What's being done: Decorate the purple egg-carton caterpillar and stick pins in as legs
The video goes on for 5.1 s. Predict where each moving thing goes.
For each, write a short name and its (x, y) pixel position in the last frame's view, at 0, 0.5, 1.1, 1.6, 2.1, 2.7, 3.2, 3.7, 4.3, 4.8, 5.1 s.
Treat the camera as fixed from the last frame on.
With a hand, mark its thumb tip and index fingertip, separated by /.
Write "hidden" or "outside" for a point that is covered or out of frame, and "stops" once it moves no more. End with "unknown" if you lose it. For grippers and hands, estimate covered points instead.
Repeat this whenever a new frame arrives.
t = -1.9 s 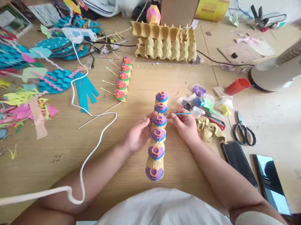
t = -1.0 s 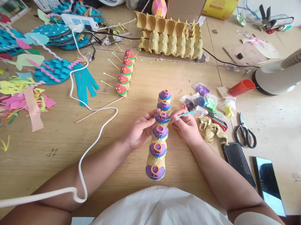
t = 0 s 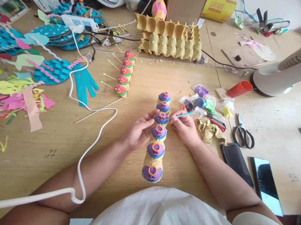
right hand: (172, 116)/(172, 119) (172, 116)/(173, 118) (172, 116)/(172, 119) (172, 116)/(173, 119) (173, 116)/(172, 119) (170, 118)/(170, 121) (169, 120)/(173, 124) (169, 119)/(172, 123) (168, 119)/(173, 125) stops

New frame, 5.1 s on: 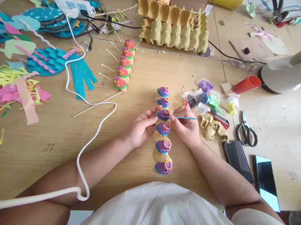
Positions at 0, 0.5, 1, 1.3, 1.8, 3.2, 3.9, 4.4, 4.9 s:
purple egg-carton caterpillar: (163, 130) (163, 130) (163, 130) (163, 130) (163, 130) (162, 127) (160, 125) stops
thin blue sculpting tool: (183, 117) (182, 117) (184, 116) (184, 116) (182, 116) (195, 110) (185, 114) (181, 114) (184, 112)
left hand: (158, 117)/(161, 108) (158, 117)/(162, 108) (158, 117)/(162, 108) (158, 117)/(161, 107) (159, 117)/(161, 108) (158, 120)/(162, 107) (150, 115)/(160, 107) stops
right hand: (170, 116)/(175, 122) (170, 115)/(175, 121) (172, 114)/(175, 120) (171, 115)/(176, 120) (171, 115)/(175, 121) (182, 105)/(180, 111) (167, 114)/(171, 118) (167, 114)/(170, 117) (172, 111)/(174, 115)

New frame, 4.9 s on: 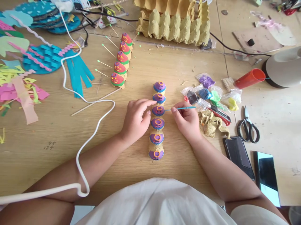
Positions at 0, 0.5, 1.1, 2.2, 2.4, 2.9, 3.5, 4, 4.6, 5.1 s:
thin blue sculpting tool: (183, 108) (177, 102) stops
left hand: (148, 110)/(156, 103) (148, 109)/(153, 103) (160, 117)/(162, 112) (160, 120)/(161, 121) (160, 121)/(160, 122) (159, 120)/(158, 122) (159, 119)/(157, 122) (150, 108)/(154, 108) (153, 109)/(152, 109) (149, 106)/(151, 109)
right hand: (171, 108)/(174, 112) (169, 109)/(178, 116) (208, 95)/(177, 87) (163, 123)/(163, 123) (163, 122)/(163, 125) (163, 122)/(163, 123) (162, 121)/(162, 123) (171, 111)/(170, 116) (169, 112)/(169, 113) (170, 111)/(170, 112)

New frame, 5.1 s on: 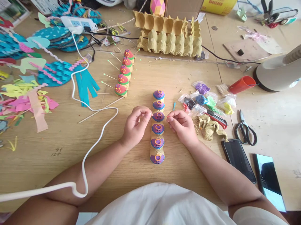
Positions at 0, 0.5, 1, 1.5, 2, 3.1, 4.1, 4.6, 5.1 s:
left hand: (149, 113)/(151, 116) (151, 114)/(154, 114) (156, 119)/(155, 121) (158, 123)/(160, 123) (160, 125)/(162, 125) (158, 123)/(160, 122) (156, 119)/(159, 116) (157, 118)/(156, 116) (154, 115)/(151, 117)
right hand: (168, 117)/(168, 118) (171, 115)/(169, 122) (170, 117)/(171, 127) (165, 121)/(165, 124) (161, 125)/(163, 127) (162, 124)/(160, 121) (174, 113)/(173, 124) (174, 115)/(178, 119) (175, 111)/(176, 118)

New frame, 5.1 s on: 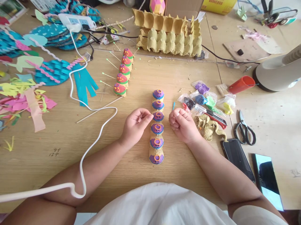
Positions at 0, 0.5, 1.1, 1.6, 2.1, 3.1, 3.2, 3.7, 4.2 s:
left hand: (154, 114)/(150, 117) (151, 113)/(151, 114) (147, 110)/(151, 118) (148, 111)/(149, 120) (149, 112)/(151, 110) (154, 115)/(154, 115) stops
right hand: (174, 111)/(175, 118) (174, 112)/(173, 118) (175, 110)/(170, 120) (175, 110)/(173, 121) (169, 113)/(166, 114) (166, 114)/(166, 118) (165, 115)/(165, 118) (166, 115)/(166, 118) (165, 114)/(164, 115)

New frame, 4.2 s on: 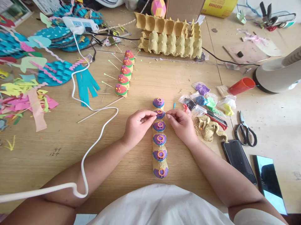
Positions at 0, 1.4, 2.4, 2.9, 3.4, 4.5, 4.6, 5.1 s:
left hand: (156, 117)/(156, 114) (158, 116)/(158, 116) (157, 115)/(156, 116) (158, 117)/(156, 116) (156, 118)/(154, 115) (158, 119)/(157, 117) (160, 121)/(160, 118) (161, 122)/(162, 121)
right hand: (165, 114)/(165, 115) (165, 114)/(160, 112) (165, 114)/(160, 112) (166, 113)/(161, 112) (164, 114)/(165, 116) (165, 115)/(164, 120) (164, 118)/(162, 121) (160, 123)/(156, 125)

